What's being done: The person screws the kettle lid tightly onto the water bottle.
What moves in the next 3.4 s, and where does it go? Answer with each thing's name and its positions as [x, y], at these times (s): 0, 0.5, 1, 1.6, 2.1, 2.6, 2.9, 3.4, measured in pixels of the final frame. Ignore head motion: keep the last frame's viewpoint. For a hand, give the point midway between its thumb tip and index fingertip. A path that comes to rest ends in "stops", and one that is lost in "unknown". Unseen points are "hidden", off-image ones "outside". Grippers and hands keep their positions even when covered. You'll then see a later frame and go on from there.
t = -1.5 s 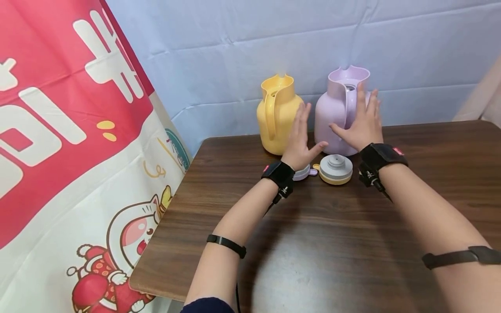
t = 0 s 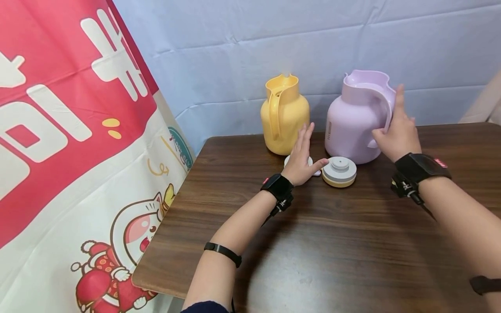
purple thermos kettle: [357, 122] [367, 128] [379, 136] [395, 151] [393, 169] [390, 188] [378, 197] [350, 207]
left hand: [326, 142] [326, 146] [324, 148] [320, 151] [319, 154] [324, 154] [330, 160] [331, 195]
right hand: [397, 108] [416, 117] [434, 128] [470, 150] unknown

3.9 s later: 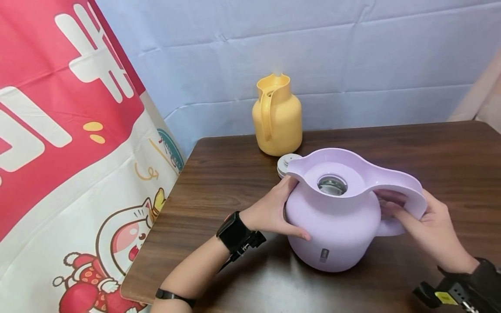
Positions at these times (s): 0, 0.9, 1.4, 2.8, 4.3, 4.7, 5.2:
purple thermos kettle: [333, 213] [325, 223] stops
purple kettle lid: [289, 165] [289, 165] [289, 165] [284, 164] [314, 124] [343, 150] [348, 171]
left hand: [317, 206] [278, 164] [291, 165] [289, 168] [298, 127] [336, 157] [356, 179]

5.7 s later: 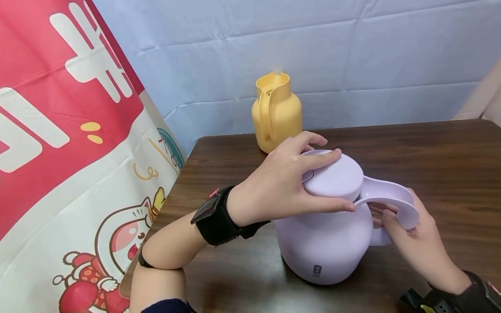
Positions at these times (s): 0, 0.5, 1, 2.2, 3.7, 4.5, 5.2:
left hand: [351, 184] [348, 186] [345, 186] [327, 186] [327, 183] [329, 180] [335, 184]

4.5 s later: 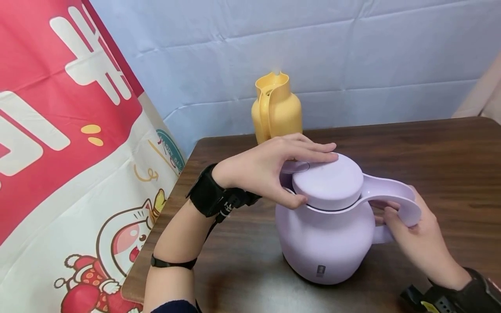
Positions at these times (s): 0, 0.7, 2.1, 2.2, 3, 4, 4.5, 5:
left hand: [330, 180] [335, 184] [344, 202] [343, 203] [349, 202] [336, 210] [328, 210] [302, 188]

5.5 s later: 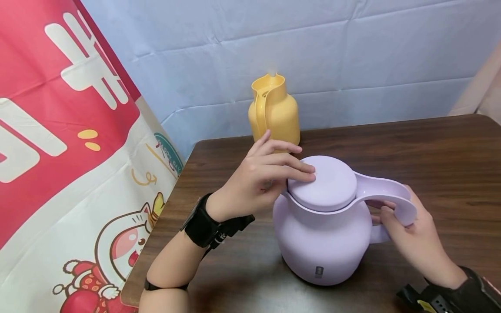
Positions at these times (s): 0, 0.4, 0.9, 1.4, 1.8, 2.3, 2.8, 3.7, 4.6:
left hand: [303, 175] [303, 168] [325, 193] [332, 192] [332, 192] [330, 189] [328, 187] [335, 187] [334, 192]

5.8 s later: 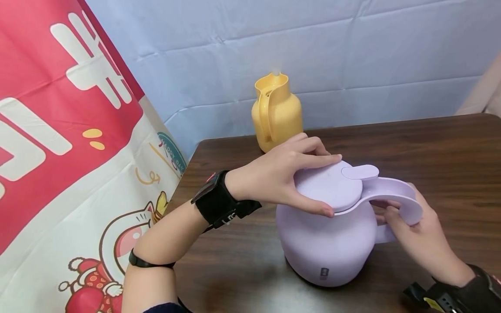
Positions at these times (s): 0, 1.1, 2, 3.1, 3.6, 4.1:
purple thermos kettle: [326, 226] [327, 224] [354, 212] [395, 177] [396, 152] [392, 135]
purple kettle lid: [328, 185] [326, 183] [361, 169] [411, 131] [413, 105] [407, 88]
left hand: [342, 188] [314, 214] [326, 230] [374, 194] [378, 166] [377, 152]
right hand: [387, 198] [383, 238] [364, 236] [385, 195] [388, 168] [384, 144]

